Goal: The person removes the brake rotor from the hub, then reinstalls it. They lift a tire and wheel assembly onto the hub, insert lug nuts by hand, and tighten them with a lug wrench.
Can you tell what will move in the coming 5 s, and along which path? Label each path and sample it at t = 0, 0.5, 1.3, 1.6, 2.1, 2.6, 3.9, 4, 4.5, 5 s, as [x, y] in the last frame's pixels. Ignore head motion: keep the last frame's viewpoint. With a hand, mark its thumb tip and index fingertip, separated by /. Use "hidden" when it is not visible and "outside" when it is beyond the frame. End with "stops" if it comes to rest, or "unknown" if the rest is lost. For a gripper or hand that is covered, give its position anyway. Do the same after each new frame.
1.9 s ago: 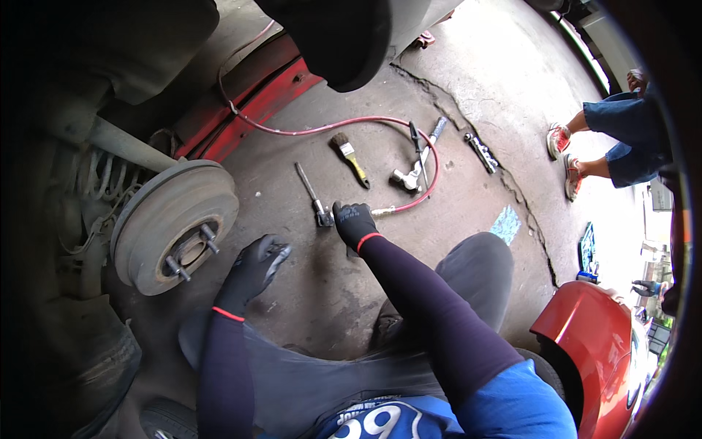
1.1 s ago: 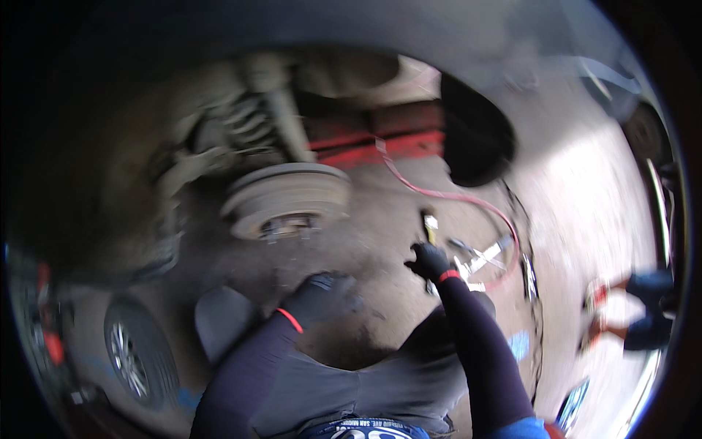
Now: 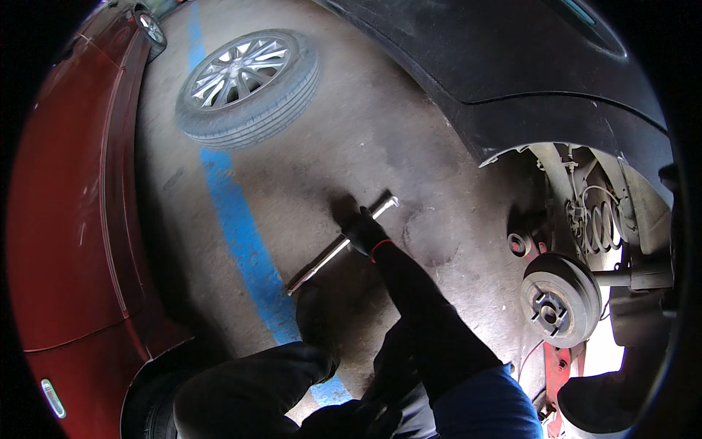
long chrome breaker bar: [341, 245] [443, 337] outside outside hidden hidden hidden hidden hidden hidden
tire on silver multi-spoke alloy wheel: [246, 85] [246, 85] [246, 85] [246, 85] [246, 85] [246, 85] [246, 85] [272, 67] [267, 58] [231, 51]
left hand: [373, 435]/[381, 396] [433, 426]/[441, 387] [586, 264]/[597, 249] [579, 262]/[589, 255] [556, 337]/[573, 299] [451, 366]/[447, 328] [85, 346]/[117, 378] [85, 360]/[122, 401] [100, 371]/[144, 402] [169, 111]/[170, 120]
right hand: [350, 233]/[347, 227] [438, 350]/[444, 353] outside outside [520, 365]/[539, 358] [597, 310]/[608, 302] [298, 94]/[314, 96] [291, 84]/[305, 80] [271, 66]/[290, 72] [242, 24]/[249, 38]

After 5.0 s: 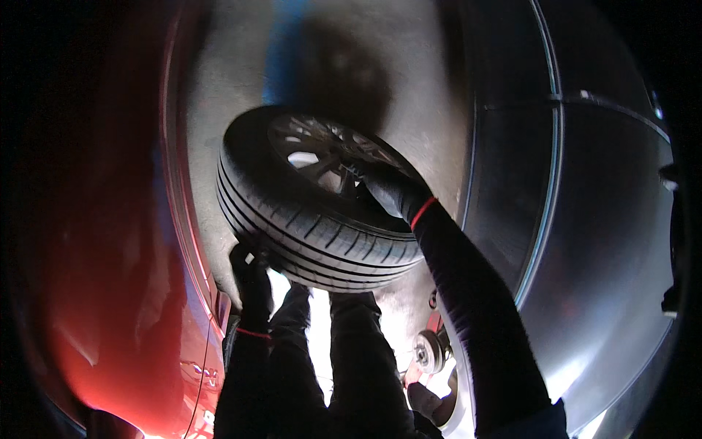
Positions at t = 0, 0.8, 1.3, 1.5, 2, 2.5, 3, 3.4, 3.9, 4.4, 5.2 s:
tire on silver multi-spoke alloy wheel: [324, 198] [394, 255] [390, 333] [403, 361] [411, 368] [403, 381] [396, 363] [418, 375] [428, 393] [416, 385] [427, 325]
left hand: [262, 251]/[252, 237] [346, 209]/[339, 164] [375, 313]/[389, 287] [404, 360]/[417, 346] [397, 349]/[398, 328] [392, 387]/[410, 377] [405, 350]/[419, 324] [422, 361]/[434, 340] [436, 374]/[446, 363] [410, 373]/[418, 362] [428, 367]/[426, 354]
right hand: [346, 170]/[342, 164] [373, 293]/[417, 274] [372, 362]/[394, 357] [362, 379]/[391, 370] [399, 388]/[412, 384] [385, 396]/[383, 389] [378, 385]/[377, 387] [412, 385]/[409, 384] [410, 389]/[427, 400] [423, 388]/[437, 395] [371, 301]/[372, 296]

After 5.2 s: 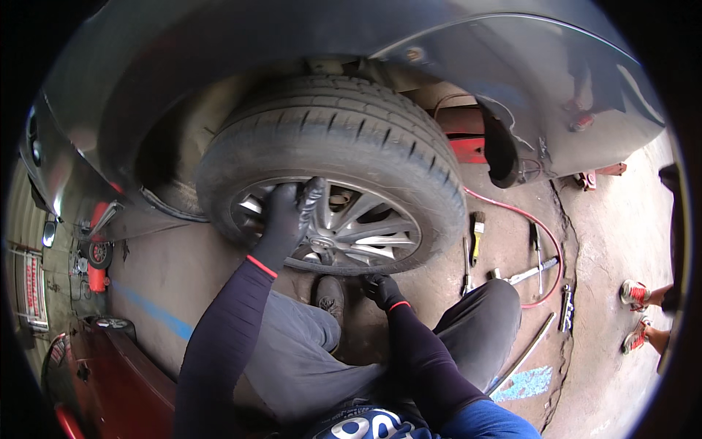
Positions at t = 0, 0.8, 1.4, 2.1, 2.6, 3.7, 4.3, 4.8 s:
tire on silver multi-spoke alloy wheel: [329, 192] [336, 182] [341, 181] [341, 192] [340, 190] [327, 176] [312, 182] [322, 185]
left hand: [324, 180]/[318, 191] [267, 159]/[284, 181] [254, 168]/[270, 166] [261, 184]/[268, 195] [283, 181]/[285, 187] [250, 160]/[204, 124] [186, 162]/[175, 137] [227, 163]/[196, 130]
right hand: [370, 277]/[368, 273] [405, 240]/[413, 241] [419, 234]/[431, 234] [420, 225]/[419, 220] [412, 224]/[413, 222] [392, 229]/[401, 241] [562, 323]/[563, 324] [553, 327]/[559, 326]

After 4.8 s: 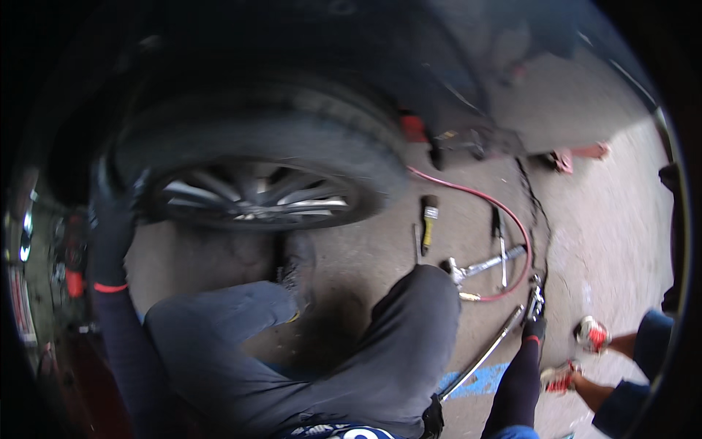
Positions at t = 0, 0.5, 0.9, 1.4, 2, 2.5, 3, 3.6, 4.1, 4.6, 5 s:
tire on silver multi-spoke alloy wheel: [258, 176] [258, 171] [258, 171] [258, 171] [258, 171] [258, 171] [258, 171] [258, 171] [258, 171] [202, 176] [201, 187]
chrome lug nut: hidden [351, 252] [256, 223] hidden hidden [242, 206] [245, 207] [250, 203] [253, 201] [239, 203] [239, 203]
chrome lug nut: hidden hidden hidden hidden hidden hidden [525, 271] [370, 246] [365, 245] [292, 236] [287, 220]
left hand: [140, 175]/[110, 148] [334, 280]/[322, 264] [262, 234]/[263, 229] [247, 205]/[259, 208] [236, 211]/[232, 200] [235, 213]/[242, 211] [235, 211]/[244, 209] [248, 204]/[258, 204] [256, 203]/[259, 208] [166, 157]/[130, 132] [175, 133]/[144, 101]
right hand: [526, 316]/[533, 314] [360, 260]/[351, 252] [323, 242]/[312, 242] [428, 249]/[417, 242] [535, 307]/[535, 311] [537, 304]/[536, 305] [529, 274]/[529, 264] [381, 244]/[380, 240] [374, 245]/[373, 240] [292, 239]/[297, 235] [283, 214]/[288, 220]

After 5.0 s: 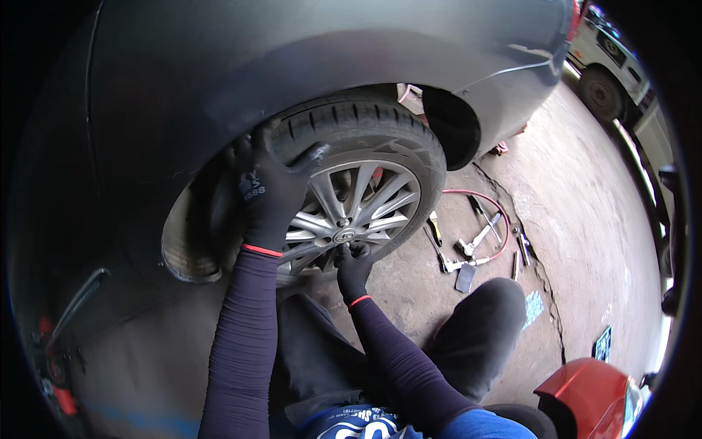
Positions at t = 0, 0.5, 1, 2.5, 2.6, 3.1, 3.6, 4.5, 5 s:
tire on silver multi-spoke alloy wheel: [335, 203] [329, 211] [311, 196] [333, 205] [331, 204] [335, 207] [325, 194] stops
left hand: [323, 150]/[270, 120] [329, 156]/[279, 123] [343, 169]/[295, 129] [339, 155]/[298, 117] [340, 158]/[299, 118] [350, 174]/[314, 119] [268, 193]/[220, 169] stops

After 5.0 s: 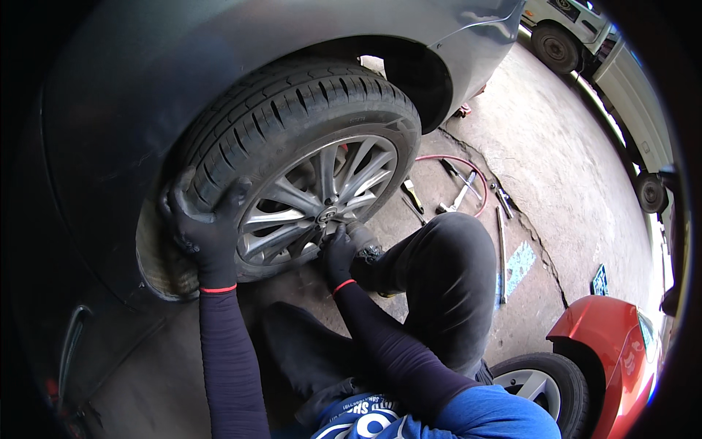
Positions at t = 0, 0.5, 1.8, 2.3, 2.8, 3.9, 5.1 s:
tire on silver multi-spoke alloy wheel: [305, 182] [306, 181] [320, 179] stops
chrome lug nut: hidden hidden hidden hidden hidden [488, 190] [356, 215]
right hand: [335, 227]/[326, 237] [333, 227]/[324, 234] [417, 199]/[399, 197] [525, 233]/[516, 234] [495, 252]/[494, 258] [490, 192]/[492, 189] [352, 215]/[356, 213]

